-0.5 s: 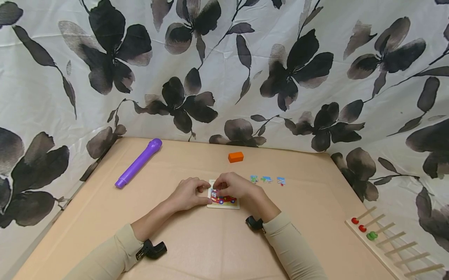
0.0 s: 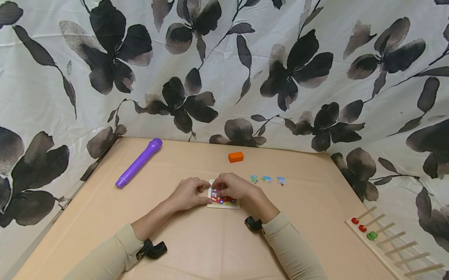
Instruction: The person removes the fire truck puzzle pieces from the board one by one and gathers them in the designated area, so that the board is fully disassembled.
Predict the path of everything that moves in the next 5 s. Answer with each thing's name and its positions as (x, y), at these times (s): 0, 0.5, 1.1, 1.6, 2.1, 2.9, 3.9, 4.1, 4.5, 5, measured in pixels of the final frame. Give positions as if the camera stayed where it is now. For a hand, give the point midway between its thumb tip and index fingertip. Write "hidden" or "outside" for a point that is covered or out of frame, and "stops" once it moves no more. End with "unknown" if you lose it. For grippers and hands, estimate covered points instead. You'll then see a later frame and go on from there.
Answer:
white, blue and red puzzle piece: (215, 193) (215, 193) (215, 193) (216, 191) (218, 190) (232, 179) (253, 178) (254, 179) (255, 183) (256, 187)
right hand: (213, 193) (212, 193) (213, 193) (213, 192) (216, 190) (230, 178) (251, 176) (253, 177) (255, 182) (254, 186)

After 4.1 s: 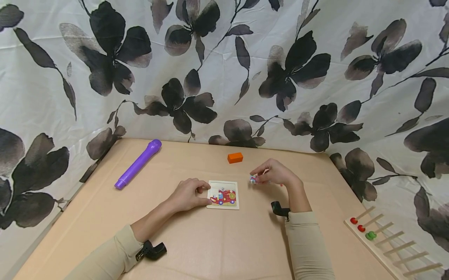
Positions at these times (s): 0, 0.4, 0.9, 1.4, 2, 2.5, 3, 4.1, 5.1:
white, blue and red puzzle piece: (253, 180) (255, 183) (255, 188) stops
right hand: (252, 178) (254, 183) (253, 187) (254, 189) (254, 190) (253, 190) (254, 189) (240, 176) (225, 183)

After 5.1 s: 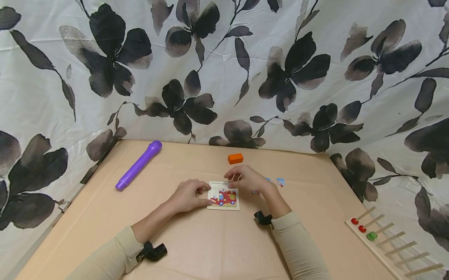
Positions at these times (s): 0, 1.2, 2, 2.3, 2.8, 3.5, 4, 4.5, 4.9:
red puzzle piece with blue window: (223, 195) (223, 195) (221, 197) (221, 196) (222, 196) (222, 194) (223, 194) (231, 189) (242, 185)
right hand: (225, 183) (219, 197) (219, 197) (219, 197) (220, 196) (221, 193) (221, 191) (230, 184) (242, 181)

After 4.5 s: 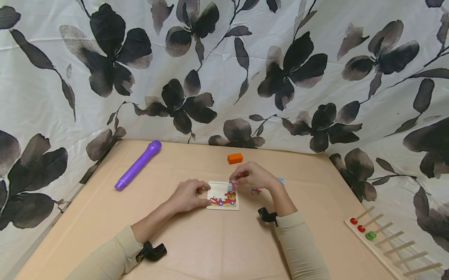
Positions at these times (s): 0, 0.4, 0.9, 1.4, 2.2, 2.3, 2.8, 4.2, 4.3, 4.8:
red puzzle piece with blue window: (232, 187) (243, 183) (255, 181) (264, 183) (268, 188) stops
right hand: (231, 183) (243, 179) (255, 177) (266, 179) (270, 184) stops

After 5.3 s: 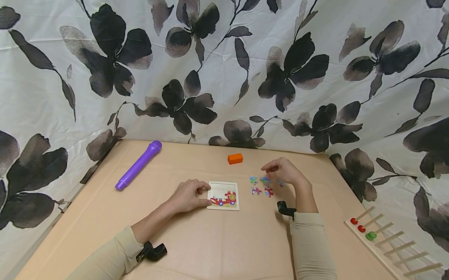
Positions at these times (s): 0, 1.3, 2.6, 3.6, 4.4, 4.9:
right hand: (265, 173) (233, 184) (227, 198) stops

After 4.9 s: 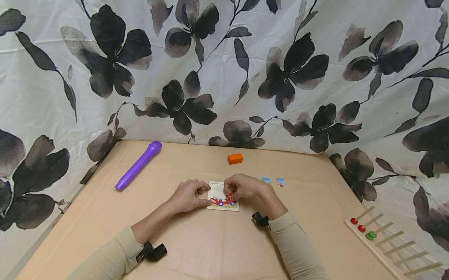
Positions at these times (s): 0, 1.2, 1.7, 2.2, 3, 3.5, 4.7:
red puzzle piece with yellow hose: (230, 194) (250, 188) (265, 185) (272, 184) (282, 188) (282, 192) (282, 193)
right hand: (229, 198) (248, 190) (264, 185) (272, 184) (283, 188) (282, 191) (281, 192)

